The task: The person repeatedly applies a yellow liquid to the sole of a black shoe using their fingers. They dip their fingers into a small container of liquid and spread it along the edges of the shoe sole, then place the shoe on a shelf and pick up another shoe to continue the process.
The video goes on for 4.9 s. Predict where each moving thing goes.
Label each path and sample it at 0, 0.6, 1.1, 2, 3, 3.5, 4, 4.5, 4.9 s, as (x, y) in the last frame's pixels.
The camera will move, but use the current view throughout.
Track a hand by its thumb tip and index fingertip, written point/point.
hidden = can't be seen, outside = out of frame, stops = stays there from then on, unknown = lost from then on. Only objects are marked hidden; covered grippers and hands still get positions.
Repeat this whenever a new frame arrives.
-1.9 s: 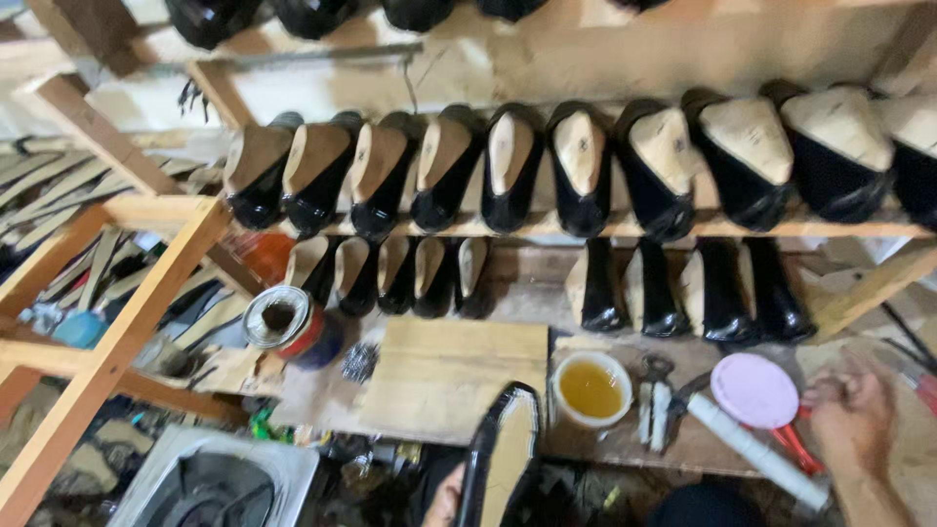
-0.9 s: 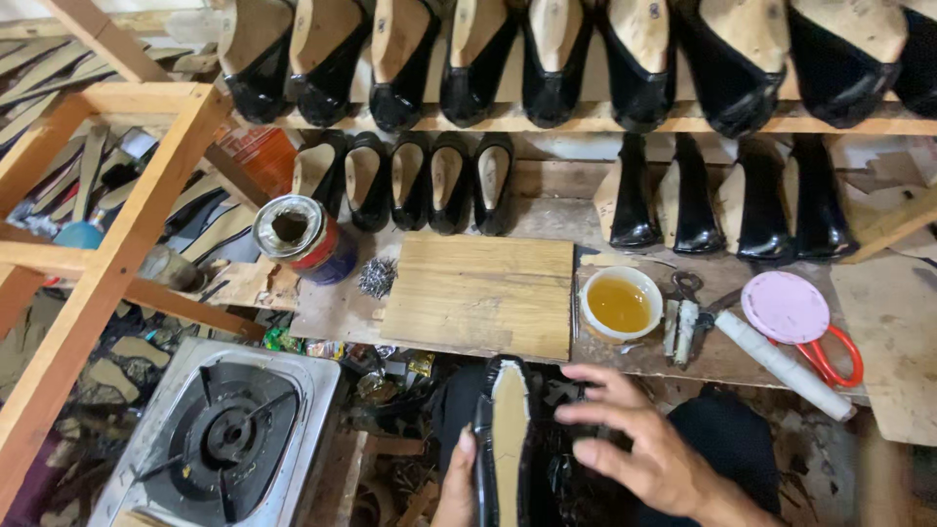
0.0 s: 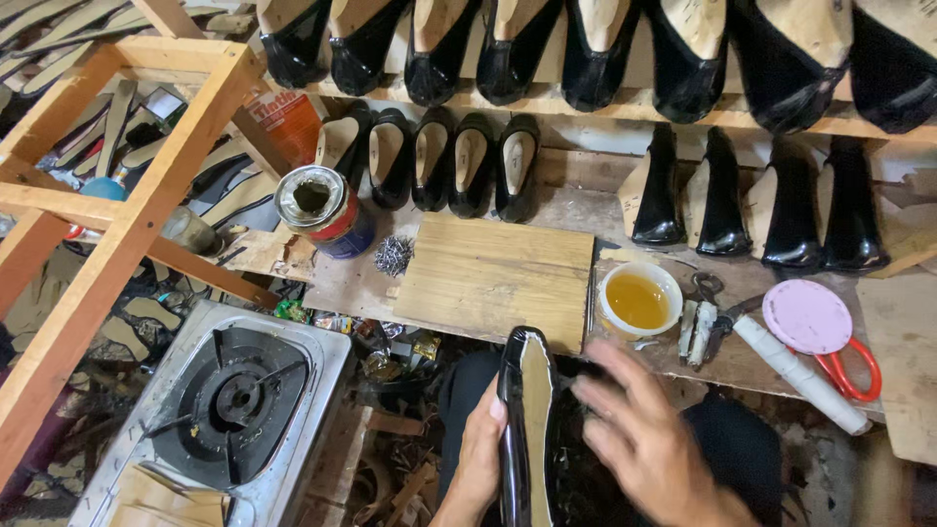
black shoe on wooden last: (527, 432) (532, 434) (547, 426) (509, 420) (546, 415) (540, 434) (541, 452) (561, 482) (573, 478)
brown cardboard strip: hidden hidden hidden hidden (177, 505) (128, 489) (537, 445) (564, 464) (553, 390)
left hand: (496, 400)/(523, 368) (497, 413)/(526, 385) (511, 406)/(547, 373) (454, 412)/(450, 375) outside/(211, 523) outside (490, 445)/(502, 451) (514, 472)/(527, 472) (541, 473)/(546, 465)
right hand: (590, 426)/(590, 387) (613, 347)/(639, 308) (582, 418)/(561, 392) (571, 472)/(568, 408) (595, 435)/(582, 384) (577, 493)/(575, 408) outside/(579, 451) (569, 494)/(585, 429) (595, 427)/(602, 381)

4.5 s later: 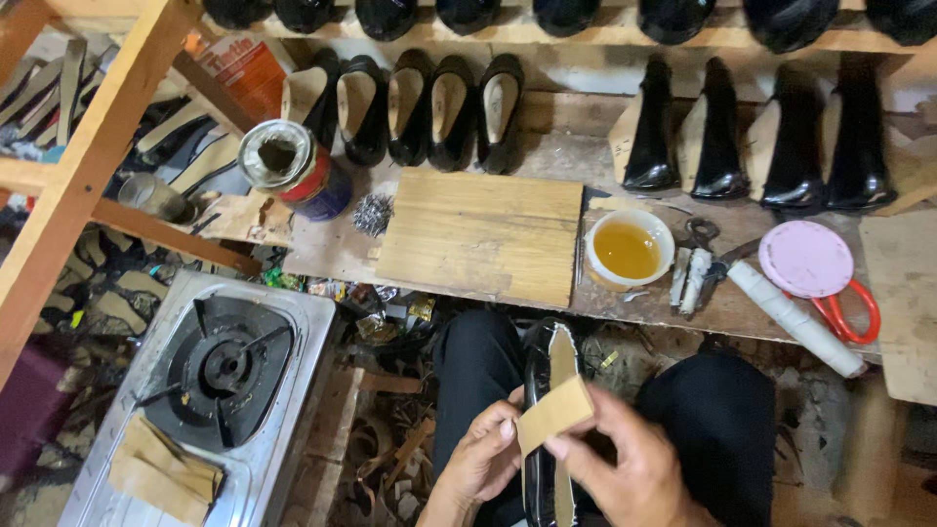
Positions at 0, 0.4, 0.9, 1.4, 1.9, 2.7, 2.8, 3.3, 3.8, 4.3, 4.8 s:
black shoe on wooden last: (552, 432) (565, 427) (553, 419) (542, 427) (521, 427) (508, 418) (512, 414) (534, 402) (537, 406) stops
brown cardboard strip: (555, 414) (544, 343) (529, 315) (526, 318) (529, 287) (562, 334) (549, 393) (540, 409) (540, 414) stops
left hand: (506, 424)/(519, 424) (533, 424)/(538, 416) (527, 396)/(529, 391) (509, 411)/(511, 412) (479, 407)/(498, 409) (461, 384)/(503, 371) (466, 380)/(510, 368) (489, 363)/(532, 349) (496, 365)/(534, 350) (499, 366)/(537, 353) (502, 370)/(540, 355)
right hand: (560, 443)/(575, 380) (585, 379)/(593, 332) (554, 321)/(558, 291) (507, 298)/(530, 232) (517, 300)/(526, 234) (561, 332)/(567, 280) (555, 367)/(561, 306) (554, 390)/(567, 323) (554, 393)/(570, 333) (555, 395)/(573, 344) (556, 398)/(582, 340)

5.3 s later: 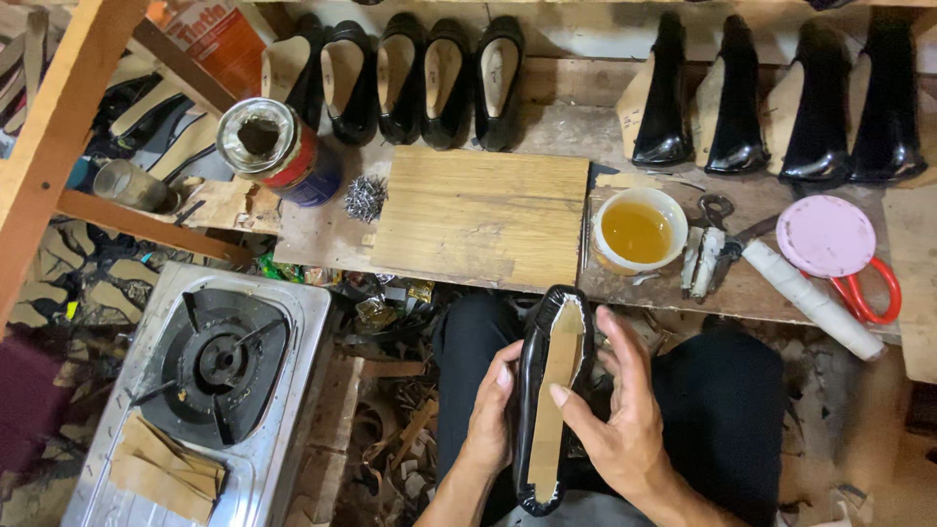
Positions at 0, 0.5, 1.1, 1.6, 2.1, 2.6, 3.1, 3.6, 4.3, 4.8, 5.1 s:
black shoe on wooden last: (550, 398) (553, 408) (554, 402) (520, 363) (517, 362) (518, 360) (527, 364) (529, 366) (533, 369) (535, 375) (502, 359)
brown cardboard strip: (552, 411) (556, 420) (553, 414) (522, 375) (524, 365) (523, 364) (530, 371) (532, 371) (533, 372) (536, 378) (505, 375)
left hand: (503, 367)/(536, 343) (528, 403)/(540, 354) (521, 374)/(543, 347) (494, 360)/(502, 322) (505, 365)/(484, 324) (496, 349)/(493, 320) (503, 345)/(509, 320) (506, 344)/(512, 319) (505, 346)/(514, 321) (505, 359)/(515, 327) (467, 356)/(488, 312)
right hand: (559, 389)/(606, 317) (566, 371)/(595, 315) (552, 391)/(616, 317) (539, 457)/(571, 377) (543, 444)/(566, 365) (540, 448)/(549, 404) (554, 444)/(539, 406) (565, 446)/(554, 421) (563, 463)/(545, 434) (569, 482)/(546, 455) (560, 439)/(572, 366)

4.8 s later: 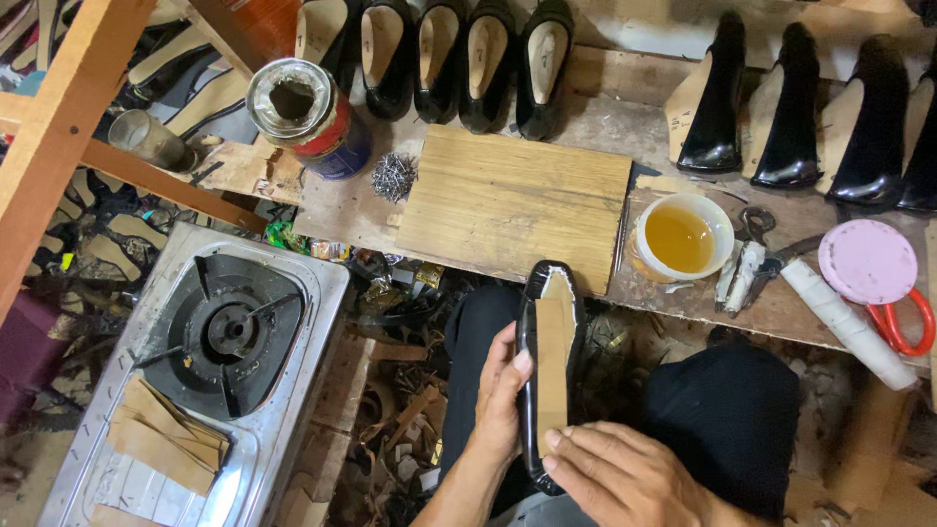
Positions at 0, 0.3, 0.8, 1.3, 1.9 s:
black shoe on wooden last: (550, 375) (520, 356) (544, 359) (537, 373) (540, 380)
brown cardboard strip: (552, 378) (523, 372) (536, 366) (527, 387) (539, 384)
left hand: (523, 355)/(532, 324) (487, 350)/(509, 307) (552, 390)/(531, 326) (516, 347)/(520, 316) (500, 331)/(521, 315)
right hand: (579, 486)/(559, 457) (573, 443)/(592, 370) (553, 434)/(590, 360) (544, 452)/(584, 371) (560, 448)/(593, 368)

